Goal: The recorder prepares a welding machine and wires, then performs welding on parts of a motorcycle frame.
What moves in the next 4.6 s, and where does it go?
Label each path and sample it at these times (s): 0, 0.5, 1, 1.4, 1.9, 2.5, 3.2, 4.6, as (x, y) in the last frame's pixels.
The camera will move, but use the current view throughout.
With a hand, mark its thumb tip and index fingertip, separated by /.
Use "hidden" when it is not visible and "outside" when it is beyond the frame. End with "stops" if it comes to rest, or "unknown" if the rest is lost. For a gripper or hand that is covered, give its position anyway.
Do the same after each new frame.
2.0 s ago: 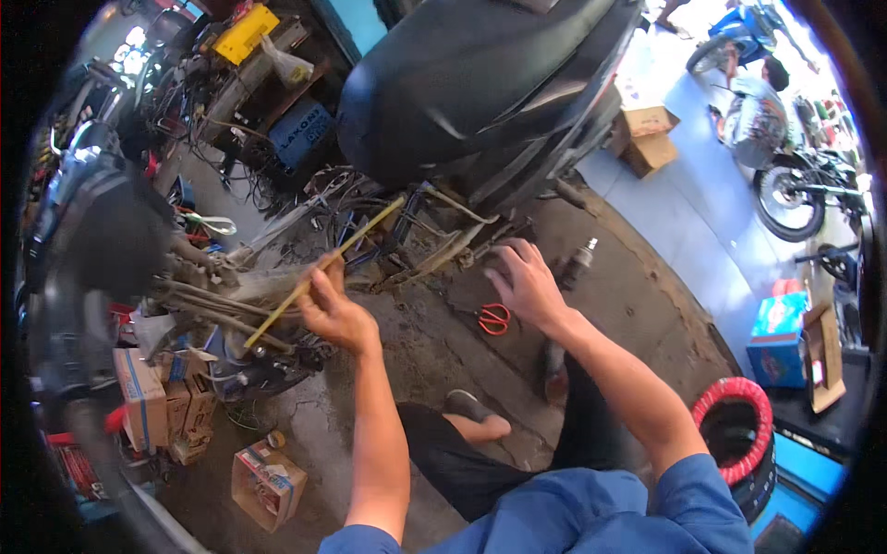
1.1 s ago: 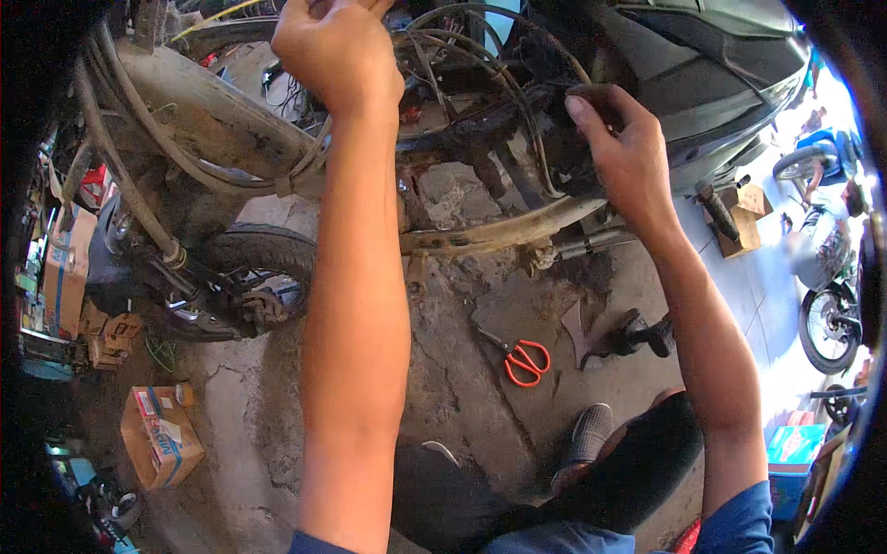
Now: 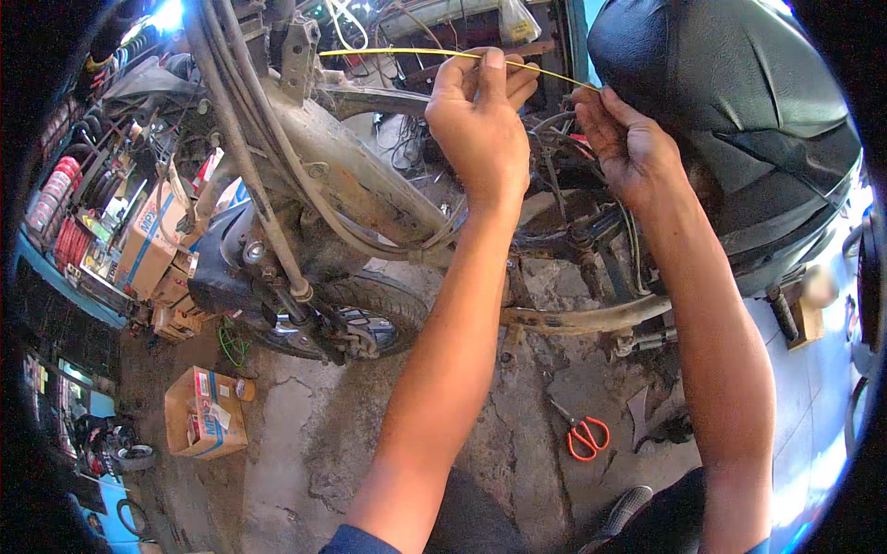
thin yellow rod: (457, 54) (433, 34) (436, 32) (432, 28) (458, 44) stops
left hand: (496, 51)/(496, 56) (399, 36)/(401, 31) (399, 38)/(424, 35) (408, 29)/(417, 30) (396, 30)/(418, 24) (416, 22)/(433, 22) (417, 23)/(423, 24) (370, 27)/(371, 28)
right hand: (609, 90)/(594, 92) (606, 95)/(587, 90) (609, 90)/(602, 79) (619, 94)/(615, 82) (627, 108)/(617, 89) (630, 101)/(621, 89) (633, 97)/(621, 86) (633, 105)/(623, 86)

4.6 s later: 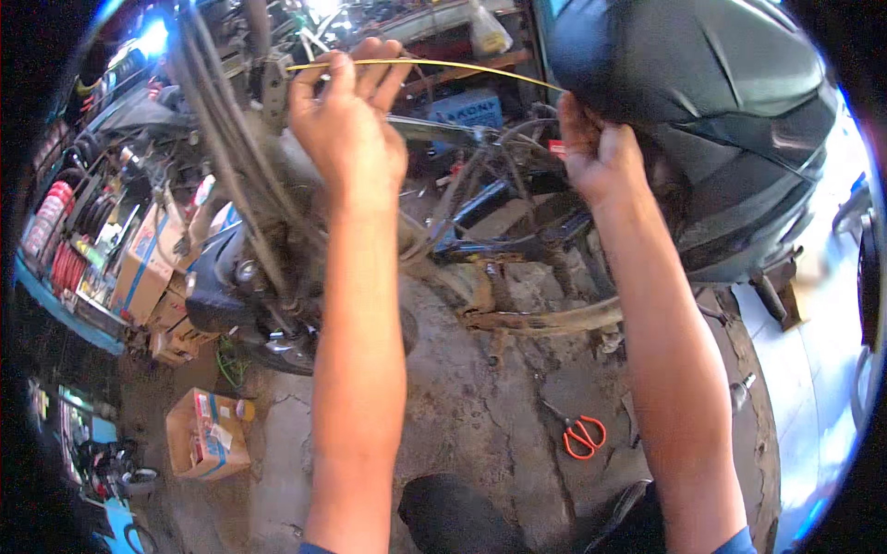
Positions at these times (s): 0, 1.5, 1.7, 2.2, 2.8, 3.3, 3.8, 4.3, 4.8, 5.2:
thin yellow rod: (425, 61) (604, 394) (587, 449) (497, 482) (417, 498) (257, 503) (257, 503) hidden hidden hidden
left hand: (338, 57)/(340, 57) (372, 271)/(380, 270) (456, 293)/(437, 267) (537, 506)/(554, 441) outside/(496, 553) outside outside/(167, 550) (146, 461)/(151, 459) (135, 344)/(138, 344) (165, 251)/(172, 251)
right hand: (597, 106)/(586, 88) (754, 312)/(745, 300) (633, 406)/(637, 393) (591, 425)/(590, 416) (552, 452)/(553, 452) outside (122, 475)/(150, 473) (122, 308)/(137, 303) (130, 245)/(142, 246) (188, 187)/(199, 191)

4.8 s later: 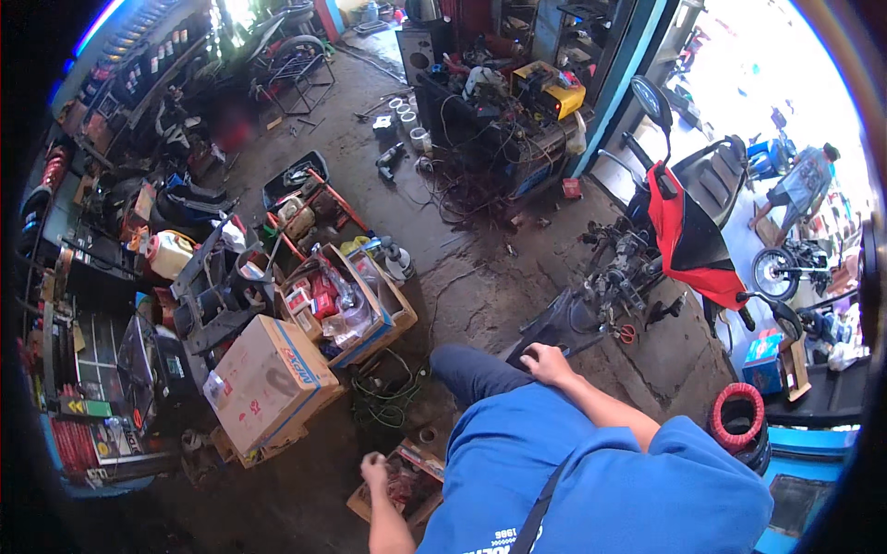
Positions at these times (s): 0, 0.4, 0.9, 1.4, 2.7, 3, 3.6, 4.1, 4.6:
black cable: hidden hidden hidden hidden hidden hidden (444, 202) (436, 189) (407, 146)
left hand: (382, 457)/(380, 454) (388, 357)/(388, 353) (372, 155)/(373, 153) (442, 47)/(441, 45) (397, 180)/(397, 182) (415, 192)/(413, 194) (437, 196)/(435, 192) (444, 200)/(448, 199) (410, 139)/(412, 136)
right hand: (524, 358)/(527, 352) (508, 298)/(511, 298) (502, 230)/(508, 232) (489, 200)/(496, 207) (441, 221)/(443, 228) (449, 229)/(453, 237) (457, 219)/(461, 227) (443, 224)/(450, 215) (437, 233)/(445, 225)

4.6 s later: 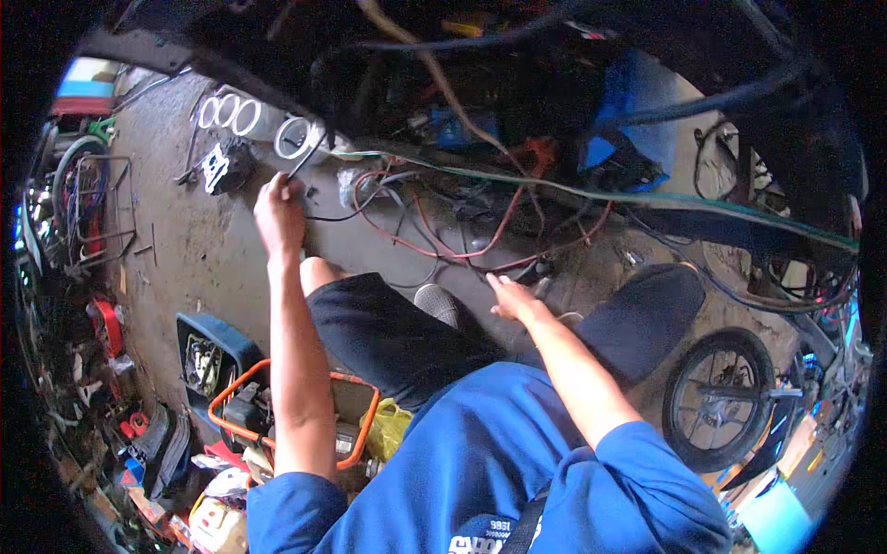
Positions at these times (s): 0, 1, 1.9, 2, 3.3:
red clamp with red cable: (534, 157) (526, 163) (703, 338) (700, 333) (764, 363)
black cable: (299, 208) (423, 189) (436, 187) (434, 185) (336, 215)
left hand: (290, 186)/(288, 176) (512, 204)/(498, 205) (435, 176)/(437, 154) (434, 169)/(433, 146) (329, 176)/(331, 186)
right hand: (496, 310)/(494, 277) (531, 210)/(534, 208) (697, 351)/(684, 347) (692, 349)/(680, 345) (751, 378)/(751, 354)

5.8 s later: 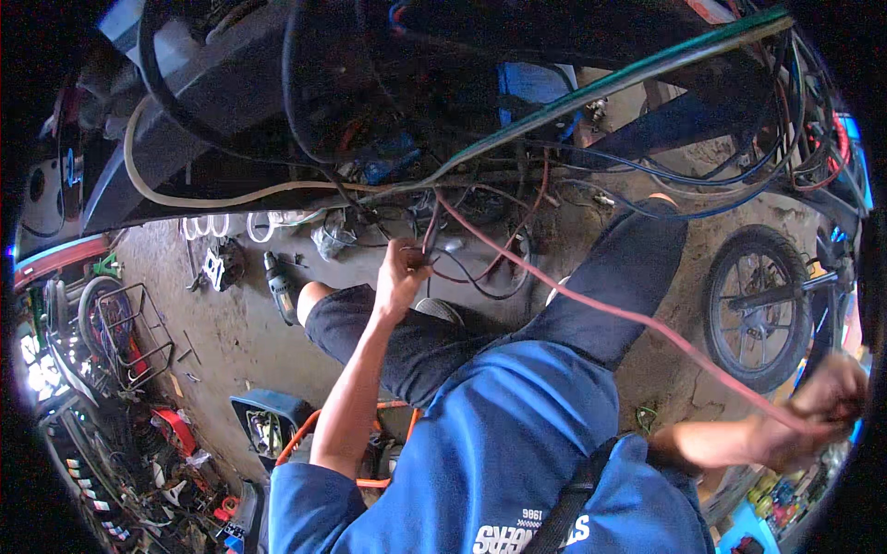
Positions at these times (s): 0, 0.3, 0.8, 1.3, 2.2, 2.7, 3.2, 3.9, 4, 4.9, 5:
red clamp with red cable: (840, 413) (827, 309) (501, 286) (386, 227) (468, 284) hidden hidden (806, 147) (803, 161) (738, 200) (734, 203)
black cable: (427, 255) (426, 265) (453, 297) (421, 280) (384, 249) (395, 241) (483, 291) (443, 250) (453, 255) (466, 256) (471, 255)
left hand: (424, 262)/(410, 238) (421, 272)/(416, 255) (457, 289)/(458, 274) (414, 276)/(406, 258) (400, 226)/(395, 216) (375, 241)/(365, 231) (519, 311)/(519, 284) (422, 261)/(421, 251) (431, 278)/(432, 269) (446, 273)/(445, 265) (451, 274)/(450, 266)

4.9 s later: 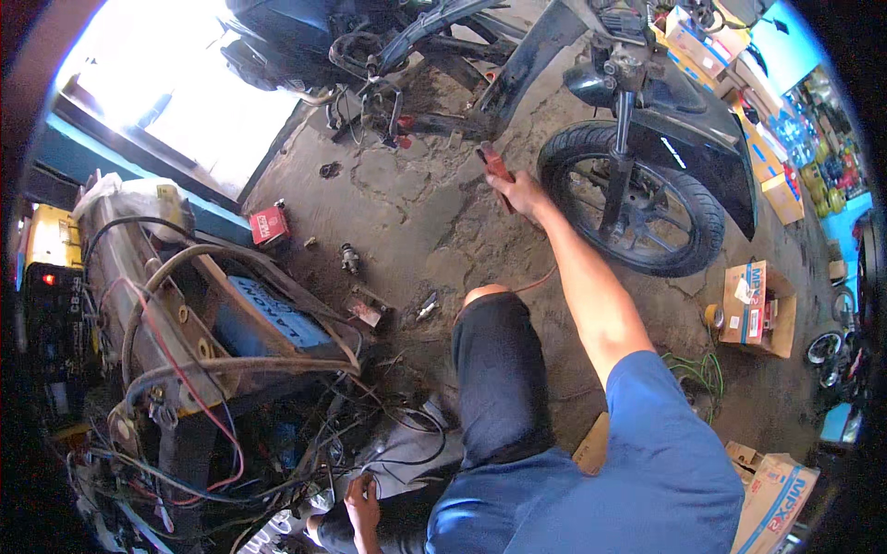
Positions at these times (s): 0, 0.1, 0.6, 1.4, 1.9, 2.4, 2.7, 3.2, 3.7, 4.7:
red clamp with red cable: (496, 172) (499, 177) (486, 143) (439, 141) (494, 155) (474, 166) (468, 165) (481, 175) (475, 170) (475, 166)
left hand: (372, 484)/(369, 479) (374, 484)/(371, 479) (386, 488)/(384, 484) (387, 493)/(383, 488) (392, 492)/(388, 489) (378, 491)/(374, 485) (380, 490)/(377, 486) (386, 493)/(384, 490) stops
right hand: (490, 181)/(500, 195) (490, 183)/(497, 198) (480, 153)/(491, 166) (423, 129)/(425, 144) (482, 156)/(486, 172) (468, 174)/(479, 192) (460, 175)/(473, 195) (472, 182)/(478, 190) (467, 177)/(478, 193) (463, 170)/(483, 189)

